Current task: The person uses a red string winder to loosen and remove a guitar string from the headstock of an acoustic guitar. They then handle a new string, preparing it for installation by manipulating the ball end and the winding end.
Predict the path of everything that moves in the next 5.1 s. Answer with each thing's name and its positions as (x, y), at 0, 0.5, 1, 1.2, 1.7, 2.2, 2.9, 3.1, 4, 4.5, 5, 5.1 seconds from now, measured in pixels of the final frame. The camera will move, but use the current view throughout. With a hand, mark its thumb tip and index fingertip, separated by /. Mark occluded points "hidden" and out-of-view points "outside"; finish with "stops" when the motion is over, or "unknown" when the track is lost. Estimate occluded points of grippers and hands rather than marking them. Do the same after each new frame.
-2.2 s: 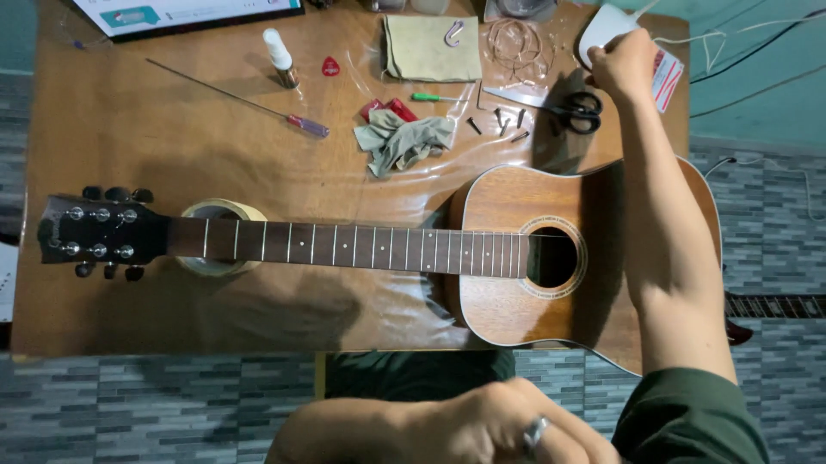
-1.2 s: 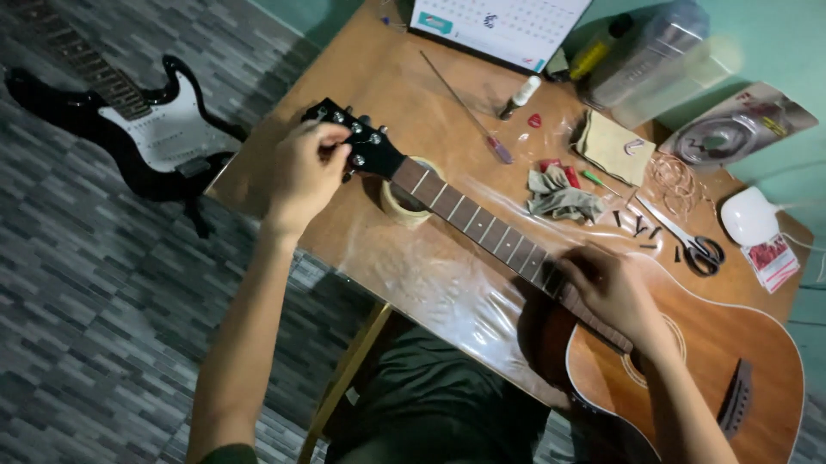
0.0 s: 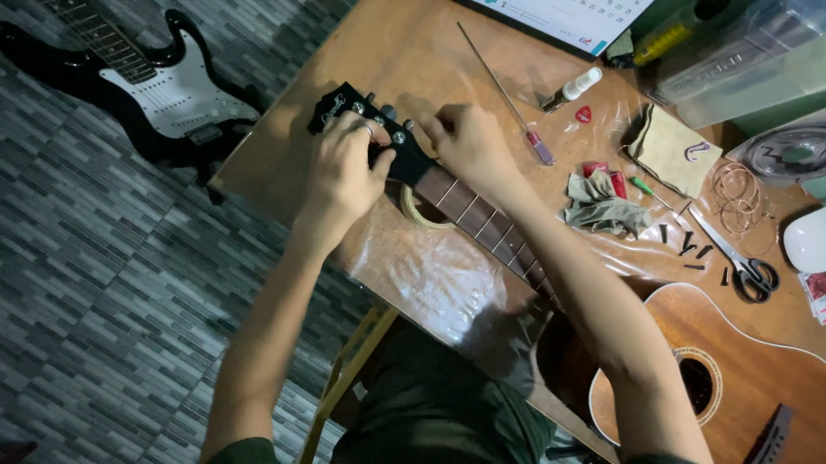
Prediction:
red string winder: (607, 174) (607, 174) (607, 174) (607, 174) (607, 174) (607, 174) (607, 174) (607, 174) (434, 106) (408, 109) (395, 91) (398, 87)
thin metal guitar string: (416, 129) (408, 128) (405, 127) (403, 126) (404, 126) (408, 126) (395, 142) stops
left hand: (388, 154)/(381, 150) (388, 152)/(382, 145) (388, 156)/(383, 148) (387, 155)/(382, 147) (394, 159)/(393, 152) (381, 146)/(391, 143) (378, 148)/(388, 129) (372, 150)/(371, 136) (348, 147)/(337, 131) (367, 159)/(348, 139) (372, 160)/(348, 136) (377, 159)/(354, 134)
right hand: (423, 127)/(431, 136) (413, 134)/(400, 121) (407, 122)/(418, 139) (405, 115)/(402, 126) (405, 122)/(416, 144) (411, 120)/(406, 116) (537, 112)/(543, 132) (613, 182)/(615, 177) (432, 108)/(432, 107) (413, 106)/(404, 105) (403, 72)/(400, 69) (400, 77)/(397, 71)

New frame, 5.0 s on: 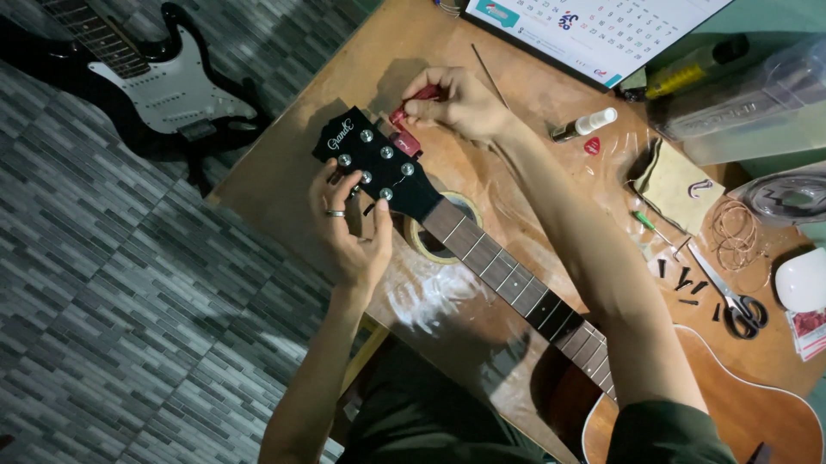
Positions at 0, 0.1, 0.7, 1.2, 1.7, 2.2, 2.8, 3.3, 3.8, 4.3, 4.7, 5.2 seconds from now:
red string winder: (405, 121) (408, 117) (442, 135) (446, 133) (443, 136) (446, 127) (440, 155) (427, 130) (440, 157) (411, 130) (423, 143) (426, 136)
left hand: (379, 197)/(356, 174) (385, 197)/(363, 173) (392, 139)/(400, 121) (407, 132)/(439, 108) (398, 135)/(423, 131) (438, 150)/(441, 122) (395, 153)/(411, 139) (387, 163)/(403, 159) (383, 164)/(396, 149) (358, 141)/(365, 131) (357, 144)/(356, 123) (417, 224)/(415, 203)
right hand: (415, 104)/(412, 100) (411, 109)/(408, 102) (452, 132)/(445, 127) (458, 128)/(450, 121) (460, 132)/(445, 125) (459, 124)/(448, 120) (433, 141)/(440, 144) (428, 120)/(434, 134) (438, 134)/(453, 147) (414, 120)/(424, 130) (424, 122)/(426, 130) (421, 112)/(441, 125)

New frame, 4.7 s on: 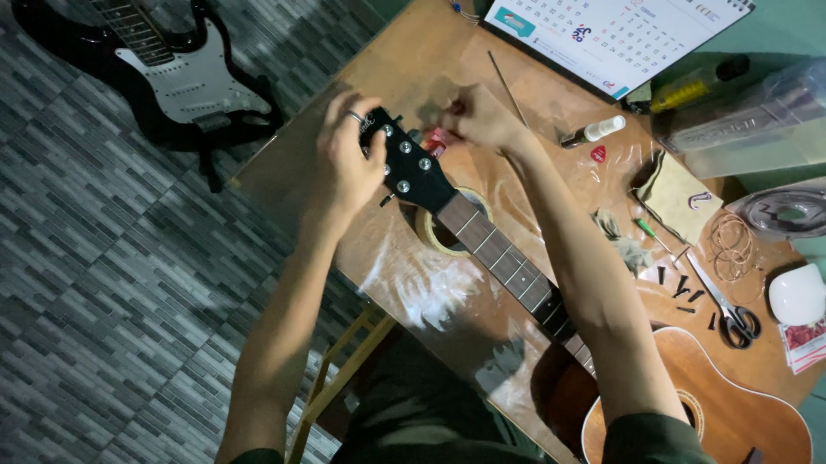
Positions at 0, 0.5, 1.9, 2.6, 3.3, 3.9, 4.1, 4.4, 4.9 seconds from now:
red string winder: (441, 137) (445, 129) (442, 139) (447, 146) (454, 151) (452, 154) (428, 130) (429, 128) (448, 151)
left hand: (380, 132)/(381, 112) (433, 212)/(432, 191) (453, 220)/(437, 188) (449, 216)/(436, 191) (452, 222)/(435, 192) (452, 222)/(435, 191) (447, 217)/(435, 192) (445, 215)/(430, 188) (444, 215)/(423, 180)
right hand: (443, 117)/(444, 125) (441, 107)/(460, 120) (441, 114)/(447, 122) (451, 124)/(459, 143) (456, 131)/(467, 141) (448, 138)/(460, 144) (445, 116)/(441, 128) (440, 115)/(452, 128) (459, 131)/(465, 134)

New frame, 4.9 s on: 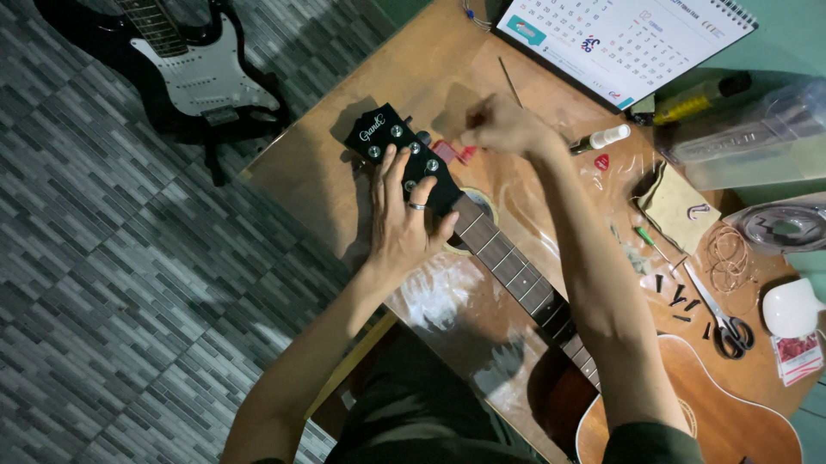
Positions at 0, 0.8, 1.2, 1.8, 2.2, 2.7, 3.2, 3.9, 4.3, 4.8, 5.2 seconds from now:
red string winder: (457, 153) (455, 150) (441, 135) (453, 147) (504, 129) (514, 134) stops
thin metal guitar string: hidden hidden hidden hidden hidden (432, 161) (439, 158) (544, 235) (639, 445) outside outside
left hand: (452, 214)/(433, 180) (456, 214)/(432, 179) (456, 216)/(432, 179) (458, 215)/(433, 180) (458, 213)/(442, 176) (427, 159)/(428, 153) (426, 149)/(424, 150) (536, 247)/(544, 238) outside outside outside
right hand: (468, 135)/(474, 138) (454, 126)/(460, 130) (449, 116)/(455, 119) (460, 134)/(464, 135) (501, 144)/(517, 130) (437, 172)/(439, 168) (451, 183)/(448, 181) (548, 236)/(546, 229) (627, 440)/(618, 436) outside outside

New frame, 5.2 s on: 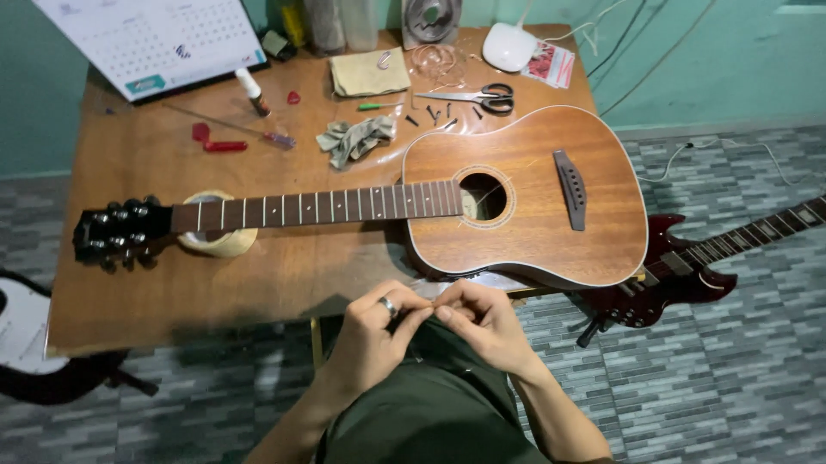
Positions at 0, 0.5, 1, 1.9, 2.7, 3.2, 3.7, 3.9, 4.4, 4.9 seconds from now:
thin metal guitar string: (434, 307) (427, 308) (428, 308) (426, 333) (432, 311) (429, 309) (425, 301) (415, 314) (431, 257) (453, 239)
left hand: (431, 310)/(429, 312) (421, 312)/(419, 317) (417, 309)/(415, 315) (416, 326)/(417, 330) (417, 307)/(417, 312) (416, 309)/(418, 314) (406, 305)/(406, 302) (403, 324)/(400, 309) (291, 356)/(288, 351) (311, 330)/(311, 333)
right hand: (437, 310)/(436, 319) (432, 311)/(455, 324) (438, 313)/(442, 314) (433, 339)/(432, 335) (445, 310)/(443, 302) (437, 310)/(444, 310) (446, 298)/(437, 294) (429, 306)/(420, 297) (579, 171)/(595, 158) (599, 153)/(588, 151)

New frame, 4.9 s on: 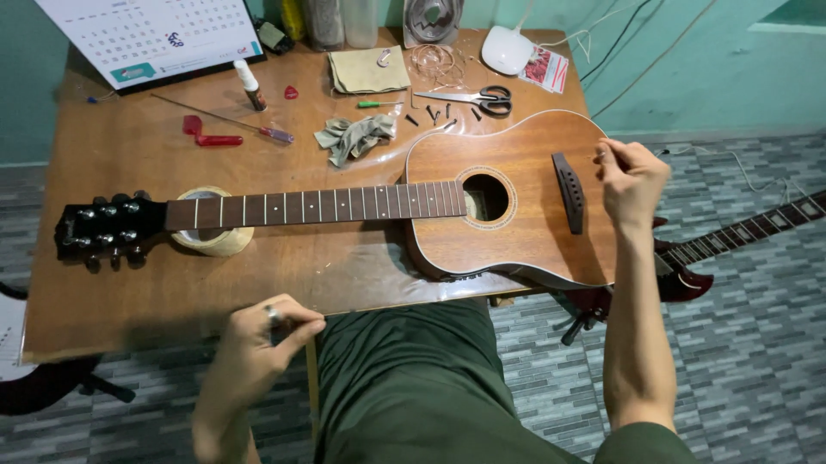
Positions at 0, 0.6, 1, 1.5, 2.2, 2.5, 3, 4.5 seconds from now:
thin metal guitar string: (458, 235) (458, 287) (414, 268) (481, 290) (422, 297) (395, 233) (435, 274) (435, 286)
left hand: (317, 326)/(317, 329) (444, 310)/(443, 286) (413, 265)/(414, 256) (403, 324)/(409, 335) (405, 286)/(405, 307) (345, 230)/(359, 251) (436, 256)/(444, 274) (418, 302)/(387, 247)
right hand: (596, 153)/(586, 150) (461, 283)/(471, 284) (450, 289)/(422, 264) (636, 220)/(619, 211) (447, 297)/(438, 298) (478, 250)/(467, 240) (442, 295)/(431, 286) (468, 269)/(470, 279)

